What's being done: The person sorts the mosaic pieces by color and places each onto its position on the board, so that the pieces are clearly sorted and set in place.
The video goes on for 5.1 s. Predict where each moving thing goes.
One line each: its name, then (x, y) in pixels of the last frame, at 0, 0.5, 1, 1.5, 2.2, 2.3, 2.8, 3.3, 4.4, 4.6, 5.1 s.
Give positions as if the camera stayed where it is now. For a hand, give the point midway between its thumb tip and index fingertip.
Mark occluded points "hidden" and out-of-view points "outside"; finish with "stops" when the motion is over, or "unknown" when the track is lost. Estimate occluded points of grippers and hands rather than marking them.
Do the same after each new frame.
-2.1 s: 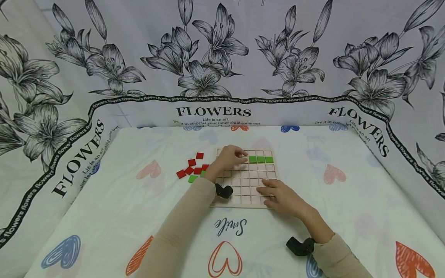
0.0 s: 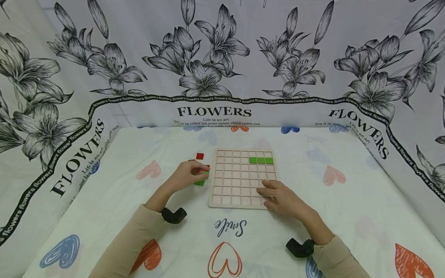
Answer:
green square mosaic tile: (193, 179) (193, 179) (193, 179) (194, 179) (193, 180) (193, 180) (194, 176) (198, 173) (211, 165) (213, 165) (219, 164)
left hand: (204, 175) (193, 179) (186, 181) (185, 180) (185, 182) (185, 181) (185, 178) (190, 175) (203, 168) (205, 167) (211, 166)

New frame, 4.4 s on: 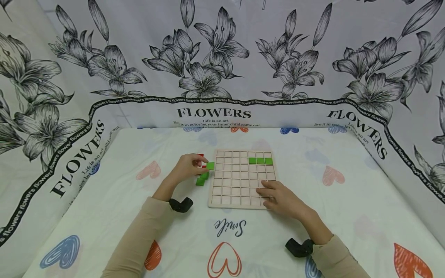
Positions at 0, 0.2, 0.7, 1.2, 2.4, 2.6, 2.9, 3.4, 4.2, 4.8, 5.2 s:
green square mosaic tile: (211, 166) (213, 165) (218, 164) (224, 163) (237, 160) (238, 160) (240, 160) (242, 160) stops
left hand: (202, 168) (205, 167) (211, 166) (218, 165) (231, 161) (232, 161) (234, 161) stops

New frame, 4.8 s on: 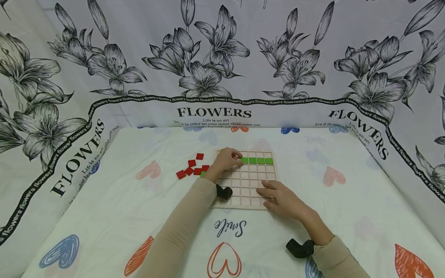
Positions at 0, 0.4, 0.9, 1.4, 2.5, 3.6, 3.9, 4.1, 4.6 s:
left hand: (239, 161) (238, 160) (234, 157) (229, 159) (218, 165) (197, 181) (195, 182) stops

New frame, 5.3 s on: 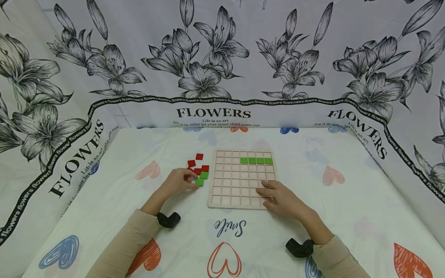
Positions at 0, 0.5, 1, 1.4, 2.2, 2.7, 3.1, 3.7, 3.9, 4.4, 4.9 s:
green square mosaic tile: (199, 182) (201, 178) (206, 174) (209, 170) (213, 165) (220, 161) (225, 159) (229, 160) (231, 161) (234, 161) (235, 160)
left hand: (192, 184) (194, 181) (199, 177) (202, 174) (207, 168) (215, 163) (220, 160) (224, 161) (226, 162) (229, 162) (230, 161)

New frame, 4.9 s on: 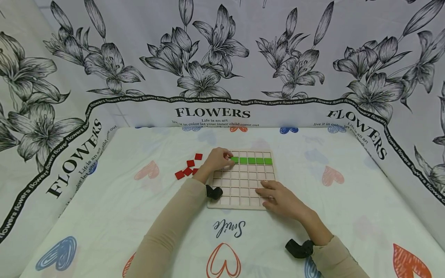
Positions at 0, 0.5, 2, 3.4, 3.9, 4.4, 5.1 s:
left hand: (229, 161) (230, 161) (222, 158) (208, 167) (202, 173) (198, 176) (195, 177)

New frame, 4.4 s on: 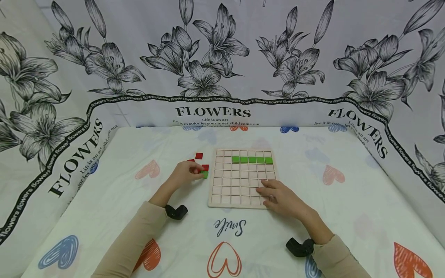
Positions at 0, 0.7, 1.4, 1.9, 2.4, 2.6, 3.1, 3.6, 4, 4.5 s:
green square mosaic tile: (204, 175) (204, 175) (204, 176) (204, 176) (206, 173) (207, 171) (209, 167) (214, 163) (216, 162) (220, 161)
left hand: (198, 175) (196, 176) (196, 178) (196, 178) (197, 174) (198, 173) (202, 169) (207, 166) (210, 163) (213, 162)

